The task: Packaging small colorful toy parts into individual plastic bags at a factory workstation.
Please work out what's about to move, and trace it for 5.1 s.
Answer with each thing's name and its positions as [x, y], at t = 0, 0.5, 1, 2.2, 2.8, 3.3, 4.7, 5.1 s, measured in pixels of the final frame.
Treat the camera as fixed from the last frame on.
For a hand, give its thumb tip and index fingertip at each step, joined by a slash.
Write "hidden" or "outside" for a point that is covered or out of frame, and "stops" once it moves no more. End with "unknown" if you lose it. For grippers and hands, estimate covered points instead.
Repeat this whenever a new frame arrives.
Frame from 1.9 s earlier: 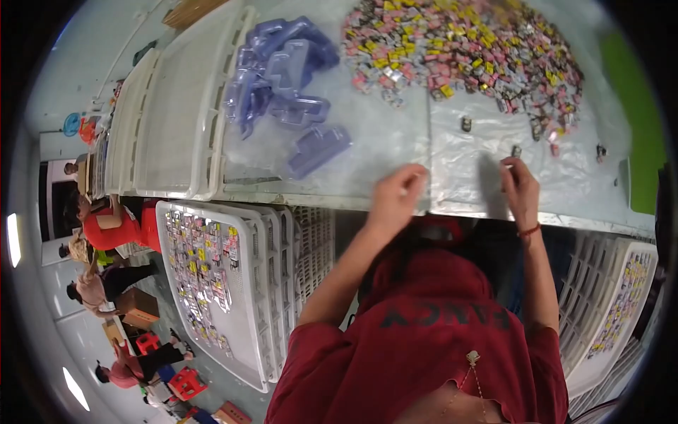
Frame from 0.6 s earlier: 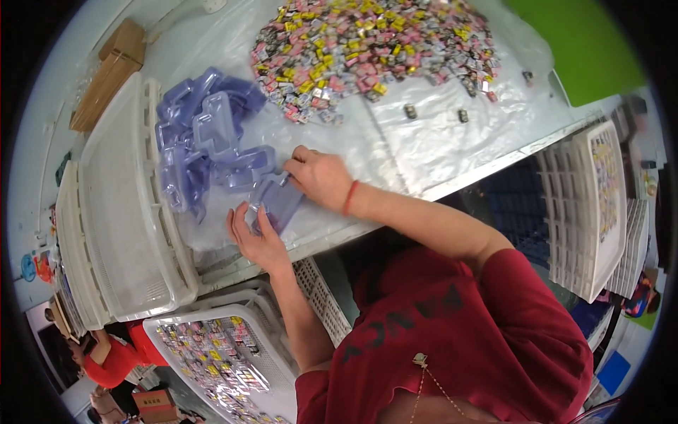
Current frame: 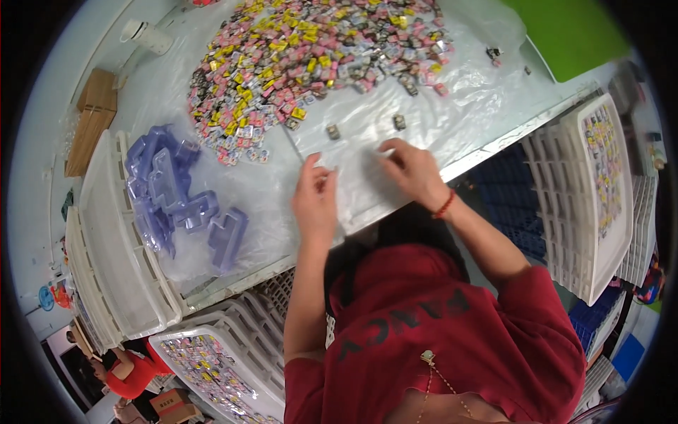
clear plastic blister tray: [358, 180] [378, 164] [375, 174] [375, 174] [375, 174] [375, 174] [368, 173] [361, 179]
small black toy piece: [333, 131] [333, 131] [333, 138] [328, 138] [326, 134] [335, 158] hidden hidden
small dark toy piece: hidden hidden hidden hidden hidden [391, 120] [358, 174] [354, 178]
left hand: [333, 174]/[318, 156] [321, 156]/[314, 147] [335, 145]/[332, 134] [328, 148]/[324, 135] [326, 140]/[324, 129] [336, 170]/[329, 157] [357, 190]/[349, 172] [362, 193]/[350, 167]
right hand: [382, 162]/[383, 148] [423, 139]/[423, 129] [411, 127]/[407, 117] [446, 79]/[443, 74] [430, 70]/[430, 64] [398, 130]/[397, 118] [374, 178]/[370, 170] [369, 184]/[367, 176]

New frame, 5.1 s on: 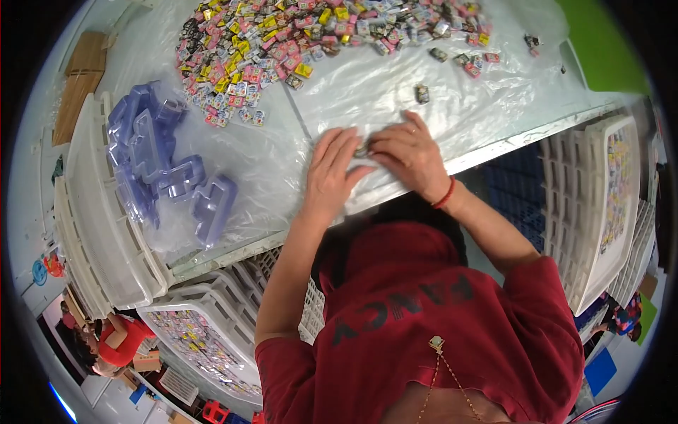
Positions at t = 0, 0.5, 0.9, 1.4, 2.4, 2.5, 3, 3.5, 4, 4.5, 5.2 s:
small pale blue toy piece: hidden hidden hidden hidden [387, 109] [397, 114] [389, 159] [380, 155] stops
small yellow toy piece: hidden hidden hidden hidden hidden hidden hidden hidden hidden [239, 83] [284, 146]
left hand: [368, 167]/[358, 136] [371, 173]/[359, 142] [371, 175]/[360, 140] [287, 138]/[273, 125] [241, 113]/[234, 105] [240, 116]/[232, 105] [363, 155]/[358, 139] [373, 168]/[374, 152] [283, 125]/[278, 115] [244, 85]/[241, 77] [275, 153]/[271, 141]
right hand: [377, 157]/[375, 148] [383, 161]/[378, 153] [377, 162]/[375, 152] [328, 122]/[324, 113] [391, 122]/[390, 102] [403, 127]/[403, 107] [397, 165]/[396, 151] [392, 165]/[388, 153] [352, 121]/[342, 106] [278, 76]/[274, 69] [322, 81]/[312, 66]

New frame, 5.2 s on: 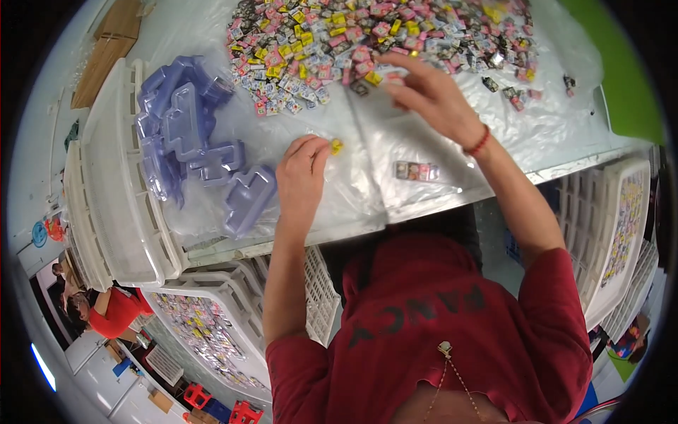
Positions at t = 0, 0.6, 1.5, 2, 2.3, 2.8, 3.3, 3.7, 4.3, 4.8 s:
small yellow toy piece: [336, 146] [331, 147] [438, 171] stops
small pink toy piece: [394, 78] [421, 116] [451, 168] [448, 170] [449, 172] stops
small yellow toy piece: [373, 77] [373, 77] [373, 77] [373, 77] [373, 77] [388, 83] [403, 90] [464, 180] [457, 174] hidden
left hand: [324, 152]/[321, 139] [335, 155]/[329, 142] [432, 182]/[434, 171] [434, 186]/[438, 170] [390, 154]/[385, 141] [367, 100]/[362, 87] [413, 170]/[409, 141] [436, 198]/[445, 163] [438, 192]/[451, 159] [403, 166]/[398, 136]
right hand: [389, 91]/[378, 73] [468, 149]/[466, 130] [450, 183]/[454, 172] [448, 194]/[449, 175] [428, 126]/[428, 112] [386, 86]/[384, 74] [402, 101]/[401, 83] [460, 188]/[467, 170] [451, 184]/[459, 171] [454, 152]/[451, 132]

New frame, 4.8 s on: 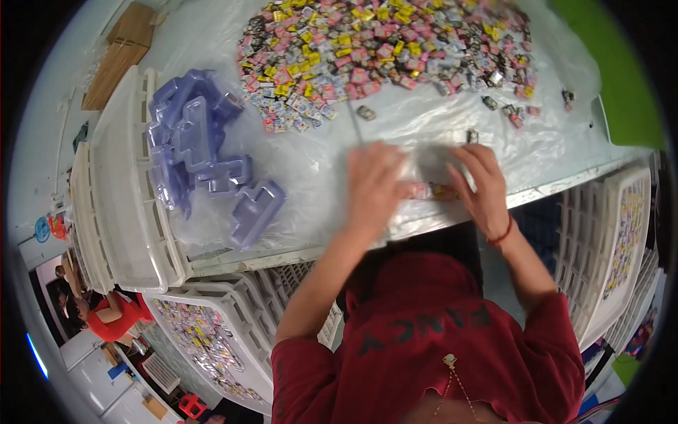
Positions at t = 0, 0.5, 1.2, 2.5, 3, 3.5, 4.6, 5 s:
small black toy piece: [366, 112] [366, 112] [366, 112] [366, 112] [379, 126] [439, 178] [429, 165] [434, 164]
small pale blue toy piece: hidden hidden [321, 144] [344, 162] [348, 167] [413, 170] [414, 163] [416, 162]
left hand: [405, 183]/[401, 154] [321, 142]/[317, 128] [330, 151]/[319, 136] [347, 176]/[347, 165] [345, 174]/[344, 164] [407, 183]/[409, 170] [411, 177]/[412, 168] [411, 176]/[412, 168]
right hand: [455, 169]/[452, 150] [349, 123]/[338, 113] [357, 141]/[343, 117] [400, 122]/[379, 99] [384, 129]/[374, 114] [438, 184]/[440, 163] [433, 178]/[434, 168] [437, 184]/[433, 169]

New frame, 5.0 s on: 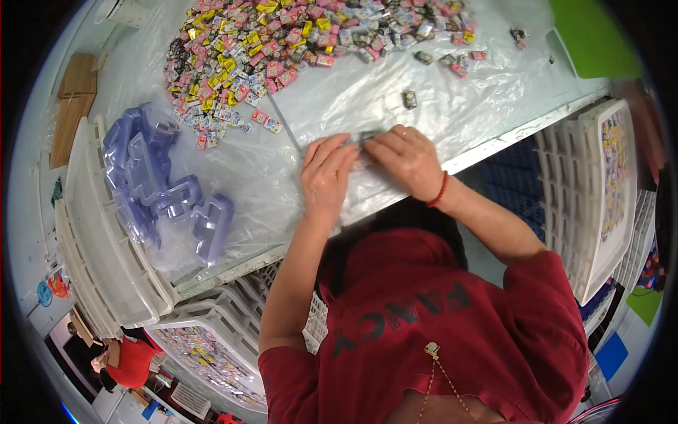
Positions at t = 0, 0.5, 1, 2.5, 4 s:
left hand: [352, 154]/[350, 146] [353, 156]/[351, 145] [357, 165]/[355, 152] [374, 172]/[364, 132] [366, 168]/[360, 129]
right hand: [381, 156]/[372, 142] [376, 149]/[370, 139] [371, 147]/[369, 138] [448, 91]/[450, 77] [377, 137]/[371, 127]

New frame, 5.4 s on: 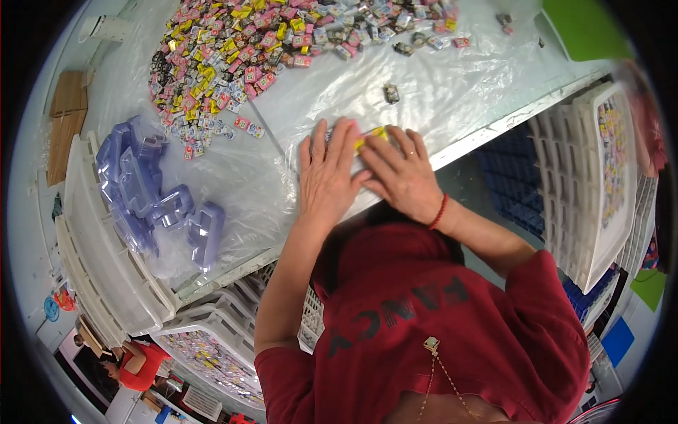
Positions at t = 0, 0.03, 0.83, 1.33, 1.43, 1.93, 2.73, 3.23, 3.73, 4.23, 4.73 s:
clear plastic blister tray: [355, 143] [355, 143] [354, 147] [353, 147] [350, 145] [351, 152] [334, 148] [282, 197] [203, 328] [248, 380] [260, 384]
small black toy piece: hidden hidden hidden hidden hidden [313, 169] [298, 169] [262, 227] hidden hidden hidden
small yellow toy piece: [359, 142] [359, 142] [359, 142] [359, 142] [359, 142] [361, 155] [343, 156] [294, 213] [202, 346] hidden hidden
small yellow toy piece: [379, 134] [379, 134] [379, 134] [379, 134] [379, 134] [385, 143] [366, 141] [244, 282] [196, 346] hidden hidden
small black toy piece: hidden hidden hidden [340, 133] [340, 133] [346, 137] [330, 132] [276, 181] hidden hidden hidden
small pale blue toy piece: hidden hidden hidden [331, 137] [331, 137] [334, 143] [319, 136] [268, 187] hidden hidden hidden
small pink toy piece: hidden hidden [350, 131] [350, 131] [350, 131] [358, 133] [339, 128] [282, 181] hidden hidden hidden
left hand: [366, 173]/[352, 126] [365, 172]/[352, 126] [355, 173]/[349, 134] [357, 171]/[320, 130] [358, 169]/[318, 128] [327, 173]/[284, 141] [307, 175]/[302, 161] [266, 238]/[265, 223] [207, 350]/[205, 344] [240, 386]/[242, 384] [266, 396]/[267, 393]
right hand: [370, 183]/[364, 148] [370, 183]/[364, 148] [370, 186]/[362, 153] [393, 141]/[391, 122] [388, 138]/[387, 124] [381, 146]/[379, 142] [362, 141]/[358, 137] [303, 171]/[291, 163] [254, 242]/[245, 234] [246, 260]/[241, 252] [247, 258]/[244, 249]

